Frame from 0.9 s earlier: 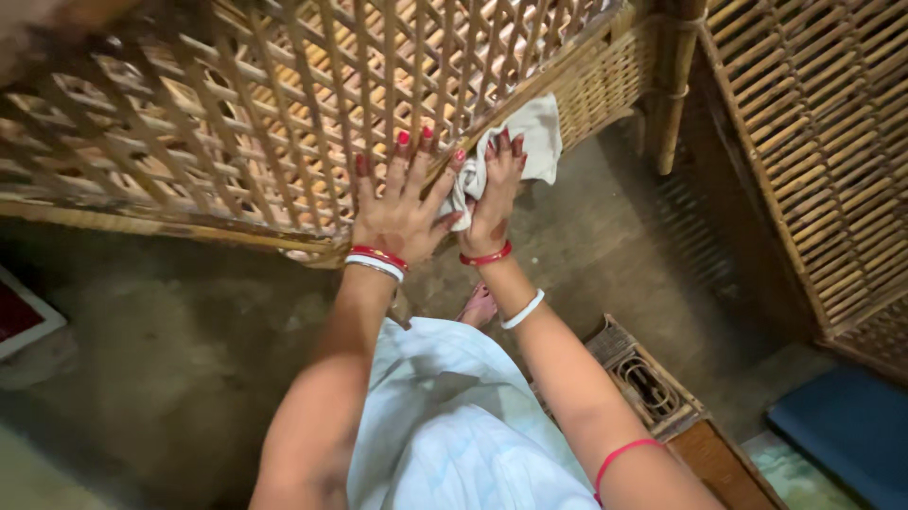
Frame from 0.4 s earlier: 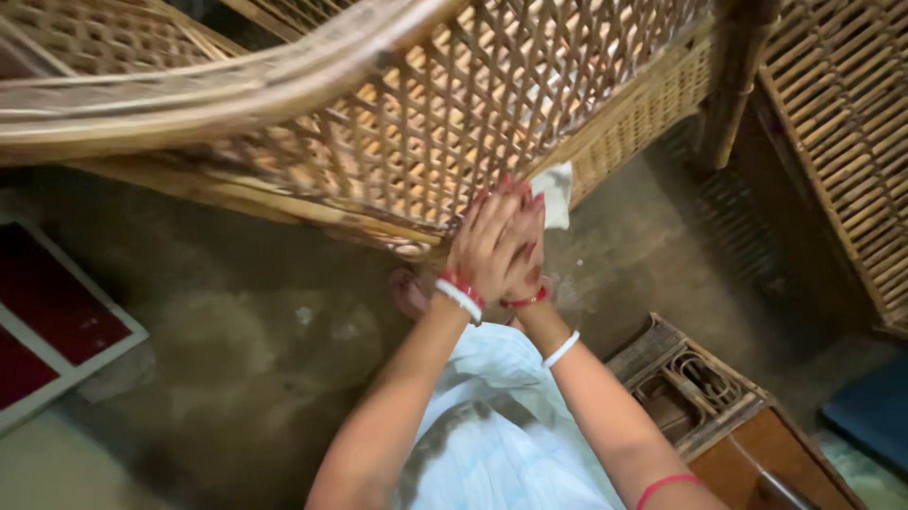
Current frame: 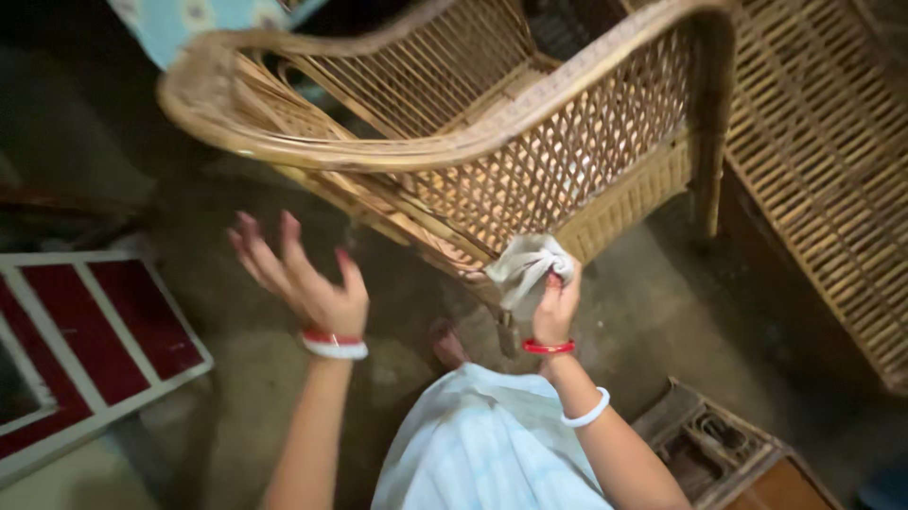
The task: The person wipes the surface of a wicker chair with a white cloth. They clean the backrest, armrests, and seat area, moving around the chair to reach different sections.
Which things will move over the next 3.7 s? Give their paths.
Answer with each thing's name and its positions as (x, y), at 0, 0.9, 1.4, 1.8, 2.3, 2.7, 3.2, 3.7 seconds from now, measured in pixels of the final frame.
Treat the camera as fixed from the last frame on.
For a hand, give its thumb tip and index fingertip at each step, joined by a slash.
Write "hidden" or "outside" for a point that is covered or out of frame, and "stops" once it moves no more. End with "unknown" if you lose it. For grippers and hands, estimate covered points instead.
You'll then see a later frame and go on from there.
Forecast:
white cloth: (528, 269) (569, 266) (624, 344) (674, 370) (651, 231) (644, 37) outside outside
wicker armchair: (475, 142) (572, 195) (558, 208) (565, 235) (458, 177) (399, 106) outside outside
left hand: (341, 249)/(298, 215) (461, 260)/(481, 227) (400, 245)/(415, 237) (470, 338)/(473, 324) (519, 292)/(511, 299) (538, 129)/(539, 129) outside outside
right hand: (550, 274)/(546, 257) (495, 288)/(496, 240) (561, 375)/(560, 335) (634, 385)/(629, 370) (660, 253)/(637, 243) (664, 44)/(647, 35) outside outside

